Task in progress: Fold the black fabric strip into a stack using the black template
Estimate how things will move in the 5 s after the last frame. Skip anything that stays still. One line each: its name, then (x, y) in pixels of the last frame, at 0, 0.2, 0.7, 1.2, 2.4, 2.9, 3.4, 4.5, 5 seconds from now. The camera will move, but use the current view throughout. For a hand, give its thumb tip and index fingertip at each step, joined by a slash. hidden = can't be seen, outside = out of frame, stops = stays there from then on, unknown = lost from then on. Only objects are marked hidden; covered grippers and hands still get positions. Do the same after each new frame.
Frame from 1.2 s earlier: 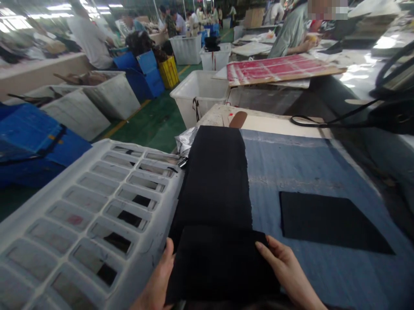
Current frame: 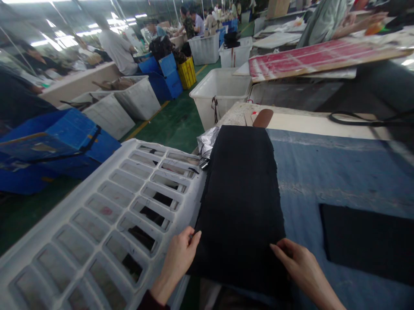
black fabric piece: (239, 261) (237, 261) (234, 259) (233, 260) (232, 254) (240, 235) (227, 245) stops
black fabric piece: (370, 241) (370, 241) (370, 241) (370, 241) (370, 241) (370, 241) (387, 246) hidden (272, 278)
right hand: (272, 245)/(276, 257) (272, 245)/(277, 258) (275, 244)/(277, 255) (278, 245)/(279, 254) (280, 248)/(279, 253) (299, 245)/(300, 249) (359, 241)/(350, 242) unknown

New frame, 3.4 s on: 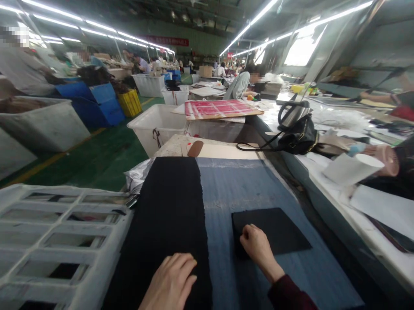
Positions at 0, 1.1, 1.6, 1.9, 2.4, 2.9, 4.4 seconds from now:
black fabric piece: (270, 231) hidden (199, 308) outside (169, 305) (166, 306) (158, 291)
left hand: (191, 275)/(199, 265) (264, 247)/(265, 247) unknown

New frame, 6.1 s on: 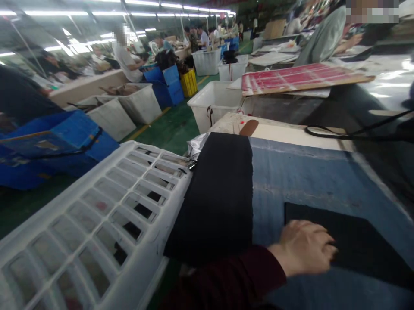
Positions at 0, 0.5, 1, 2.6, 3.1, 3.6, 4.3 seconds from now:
black fabric piece: hidden (237, 270) (201, 241) (204, 236) (204, 234) (202, 232) (202, 230)

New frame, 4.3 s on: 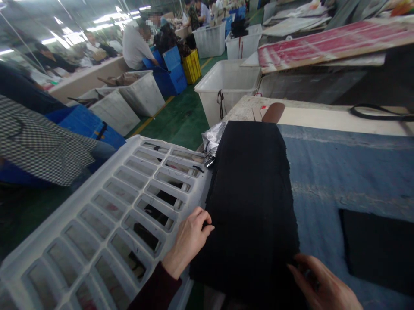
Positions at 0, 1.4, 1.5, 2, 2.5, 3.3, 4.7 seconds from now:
right hand: (293, 271)/(295, 262) (278, 258)/(273, 239) (277, 258)/(273, 239) (277, 257)/(273, 239) (280, 257)/(274, 240) (284, 259)/(277, 244) (279, 271)/(274, 252)

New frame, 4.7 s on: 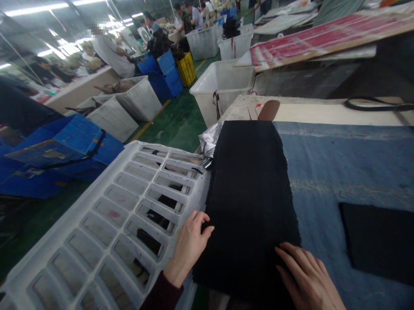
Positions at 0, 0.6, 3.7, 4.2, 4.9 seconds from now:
black fabric piece: (245, 258) (244, 256) (235, 254) stops

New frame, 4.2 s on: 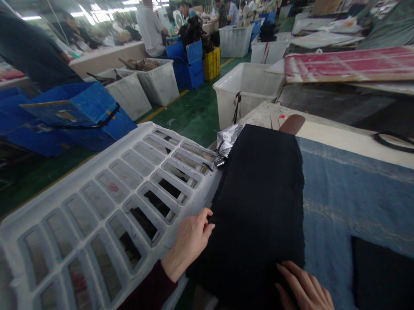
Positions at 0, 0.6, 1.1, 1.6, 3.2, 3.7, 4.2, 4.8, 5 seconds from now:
black fabric piece: (244, 263) (245, 264) (259, 279) (253, 273) (253, 273) (253, 273) hidden hidden hidden
black fabric piece: (386, 278) (386, 278) (386, 278) (386, 278) hidden outside (255, 299) (246, 279) (248, 281)
left hand: (211, 224)/(213, 216) (211, 225)/(215, 222) (226, 258)/(235, 252) (232, 262)/(237, 252) outside (289, 270)/(326, 307) unknown

